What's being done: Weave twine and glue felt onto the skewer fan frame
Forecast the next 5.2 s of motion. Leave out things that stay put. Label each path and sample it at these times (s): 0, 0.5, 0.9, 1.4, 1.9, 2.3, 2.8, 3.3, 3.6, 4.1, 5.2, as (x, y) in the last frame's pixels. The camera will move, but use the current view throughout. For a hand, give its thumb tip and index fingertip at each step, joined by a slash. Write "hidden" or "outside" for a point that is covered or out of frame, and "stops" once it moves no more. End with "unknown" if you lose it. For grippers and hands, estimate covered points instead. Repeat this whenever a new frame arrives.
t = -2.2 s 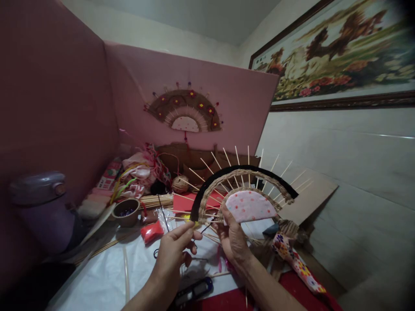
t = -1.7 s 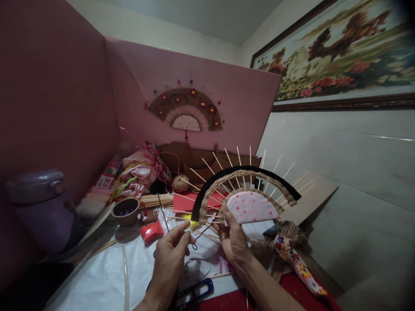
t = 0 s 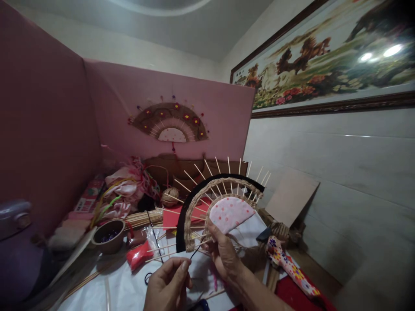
skewer fan frame with woven twine: (222, 206) (216, 205) (210, 223) (204, 233) (199, 240) (198, 240) (199, 240) (199, 240) (198, 240) (198, 239) (196, 245)
black yarn: (193, 254) (162, 259) (168, 288) (166, 293) hidden hidden hidden hidden hidden hidden hidden
left hand: (192, 260)/(193, 268) (152, 246)/(156, 244) (172, 256)/(179, 235) (170, 255)/(179, 233) (179, 259)/(182, 270) (185, 266)/(184, 277) (185, 269)/(183, 282) (184, 269)/(183, 281) (188, 273)/(192, 285) (187, 276)/(187, 291) (185, 274)/(187, 278)
right hand: (207, 223)/(209, 225) (223, 209)/(219, 213) (222, 214)/(213, 224) (218, 231)/(211, 240) (207, 228)/(206, 237) (206, 230)/(218, 237) (208, 227)/(218, 235) (208, 226)/(218, 234) (208, 225)/(218, 234) (209, 226)/(218, 234) (206, 229)/(217, 237)

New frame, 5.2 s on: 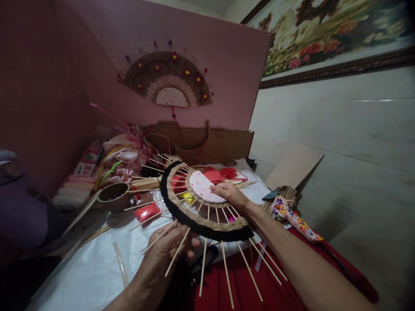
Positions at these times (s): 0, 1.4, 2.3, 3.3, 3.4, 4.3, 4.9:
floral hot glue gun: (292, 218) (292, 218) (292, 218) (288, 210) (289, 212) (302, 205) (283, 208)
right hand: (211, 187)/(223, 195) (211, 187)/(210, 191) (193, 232)/(197, 227) (286, 216)/(286, 205) (286, 222)/(285, 210) (298, 203)/(288, 207) (279, 220)/(288, 241)

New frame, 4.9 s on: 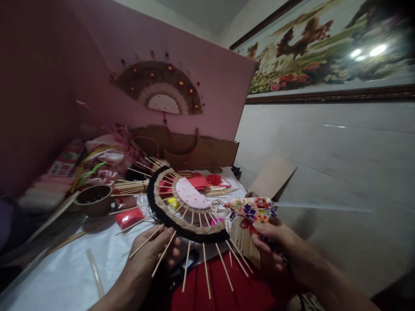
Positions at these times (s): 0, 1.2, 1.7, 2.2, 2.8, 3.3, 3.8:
floral hot glue gun: (255, 213) (196, 228) (194, 230) (189, 235) (194, 232) (202, 223) hidden
right hand: (252, 223)/(259, 242) (192, 244)/(190, 249) (195, 243)/(199, 253) (188, 246)/(193, 254) (193, 244)/(190, 245) (200, 237)/(202, 249) unknown

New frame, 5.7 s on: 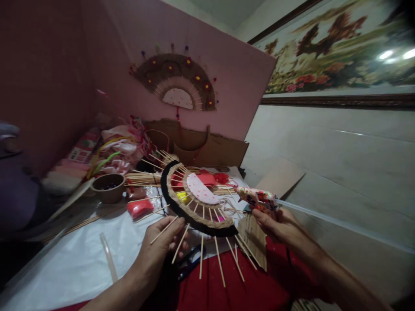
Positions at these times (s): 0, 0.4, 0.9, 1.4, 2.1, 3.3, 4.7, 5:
floral hot glue gun: (259, 201) (273, 220) (267, 222) (273, 227) stops
left hand: (185, 216)/(186, 227) (187, 217)/(186, 227) (186, 216)/(185, 226) (182, 213)/(194, 221) (184, 216)/(192, 223) (181, 217)/(185, 235) stops
right hand: (254, 211)/(254, 220) (282, 226)/(274, 222) (264, 220)/(257, 213) (199, 234)/(192, 225) (196, 239)/(187, 226) (194, 240)/(182, 234) (190, 239)/(181, 231) (191, 241)/(180, 236)

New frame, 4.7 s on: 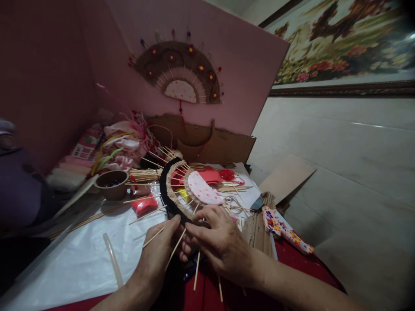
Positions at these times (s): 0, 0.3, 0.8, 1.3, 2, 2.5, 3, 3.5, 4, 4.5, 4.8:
left hand: (185, 216)/(188, 231) (184, 215)/(187, 233) (185, 215)/(189, 234) (185, 216)/(189, 234) (185, 215)/(187, 226) (185, 215)/(187, 227) (185, 215)/(186, 227) (185, 215)/(184, 220) (177, 212)/(186, 207) (186, 224)/(194, 210) (190, 219)/(191, 204)
right hand: (195, 240)/(185, 230) (196, 241)/(184, 236) (196, 245)/(186, 239) (193, 242)/(183, 230) (227, 222)/(216, 218) (215, 241)/(206, 239) (224, 245)/(215, 242) (223, 238)/(210, 230) (210, 203)/(206, 189) (205, 209)/(199, 187) (198, 199)/(194, 183)

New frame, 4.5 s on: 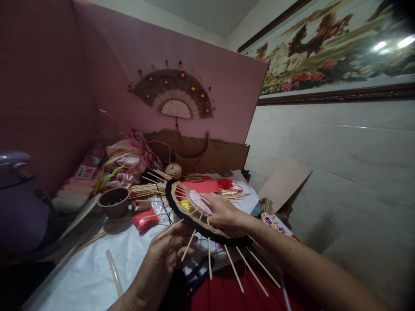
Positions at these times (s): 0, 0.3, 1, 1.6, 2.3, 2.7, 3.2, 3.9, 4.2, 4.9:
skewer fan frame with woven twine: (201, 213) (196, 206) (189, 209) stops
left hand: (188, 236)/(194, 222) (191, 231)/(191, 216) (197, 234)/(197, 229) (197, 241)/(195, 231) (197, 244)/(196, 235) (199, 248)/(196, 234) (197, 242)/(192, 231) (192, 235)/(186, 227) (192, 231)/(188, 229) (191, 231)/(187, 236)
right hand: (206, 219)/(198, 198) (199, 211)/(193, 195) (205, 227)/(194, 221) (208, 249)/(197, 242) (198, 278)/(197, 261) (199, 275)/(198, 263) (216, 212)/(208, 212) (192, 235)/(186, 231) (189, 232)/(186, 231) (187, 235)/(191, 231)

